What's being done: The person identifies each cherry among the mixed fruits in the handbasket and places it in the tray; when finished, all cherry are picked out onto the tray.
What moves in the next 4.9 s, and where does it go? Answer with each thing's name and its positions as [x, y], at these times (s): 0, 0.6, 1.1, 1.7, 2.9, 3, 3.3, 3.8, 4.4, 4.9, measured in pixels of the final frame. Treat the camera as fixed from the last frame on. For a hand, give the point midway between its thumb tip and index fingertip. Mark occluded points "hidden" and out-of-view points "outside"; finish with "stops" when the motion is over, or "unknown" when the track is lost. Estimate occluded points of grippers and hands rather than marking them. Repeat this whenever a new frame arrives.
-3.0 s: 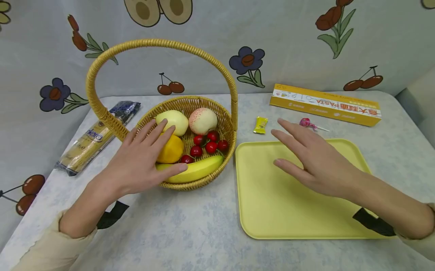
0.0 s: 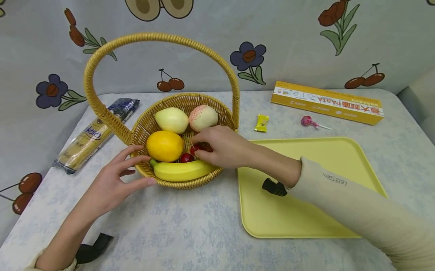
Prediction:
dark red cherry: [195, 151] [213, 156] [248, 147] [268, 157] [267, 162] stops
right hand: [198, 153] [213, 159] [249, 153] [267, 161] [265, 156] [262, 155] [248, 156] [216, 154] [199, 148] [200, 151]

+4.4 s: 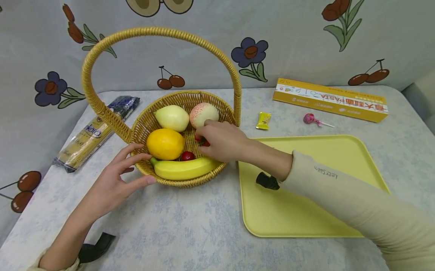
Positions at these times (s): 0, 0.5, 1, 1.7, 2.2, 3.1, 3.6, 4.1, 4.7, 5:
dark red cherry: hidden hidden [201, 148] [200, 144] [206, 140] [252, 143] [280, 148] [286, 158] stops
right hand: [200, 146] [200, 150] [200, 152] [197, 147] [202, 140] [254, 147] [280, 153] [286, 161] stops

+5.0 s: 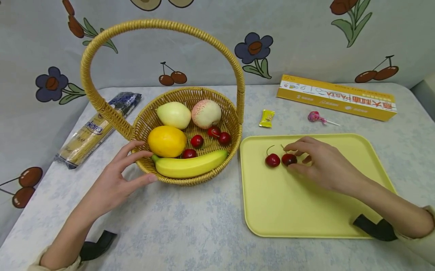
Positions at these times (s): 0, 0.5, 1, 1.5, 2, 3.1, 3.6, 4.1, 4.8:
dark red cherry: [224, 139] [224, 139] [224, 139] hidden hidden [208, 143] [205, 145] [205, 151] [226, 151]
right hand: [291, 160] [274, 151] [230, 146] [210, 138] [209, 136] [204, 144] [201, 148] [202, 152] [222, 155]

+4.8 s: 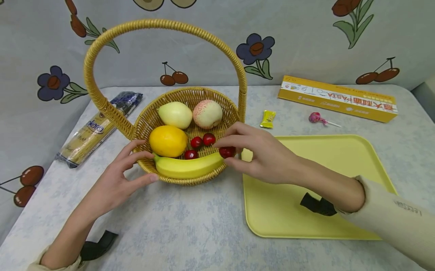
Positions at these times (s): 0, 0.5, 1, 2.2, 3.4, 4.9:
dark red cherry: [228, 151] [272, 149] [301, 153] [305, 160] hidden hidden
right hand: [224, 155] [269, 156] [300, 157] [307, 162] [243, 150] [214, 143]

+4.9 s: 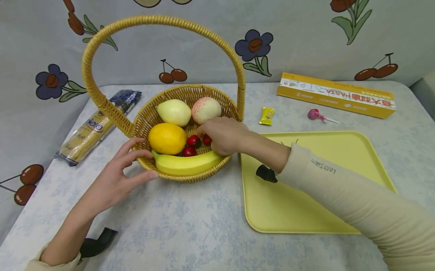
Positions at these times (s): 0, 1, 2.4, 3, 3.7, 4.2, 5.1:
red cherry: [207, 140] [206, 136] [232, 142] [281, 145] [316, 150] [321, 154] [320, 155]
right hand: [213, 141] [206, 138] [232, 146] [278, 151] [315, 154] [321, 157] [325, 153]

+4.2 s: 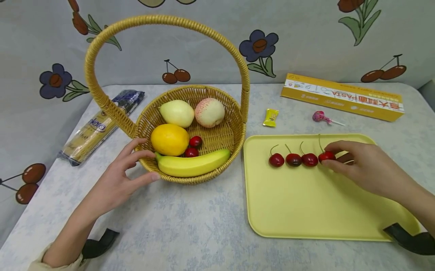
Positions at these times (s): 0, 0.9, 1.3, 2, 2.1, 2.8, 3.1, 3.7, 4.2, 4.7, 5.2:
red cherry: [196, 142] [196, 142] [196, 142] [196, 142] [196, 142] [196, 142] [196, 142] [200, 146] [199, 145] [198, 140] [206, 143]
right hand: [326, 160] [330, 156] [313, 161] [245, 156] [237, 153] [200, 143] [196, 143] [203, 149] [201, 148] [195, 143] [204, 145]

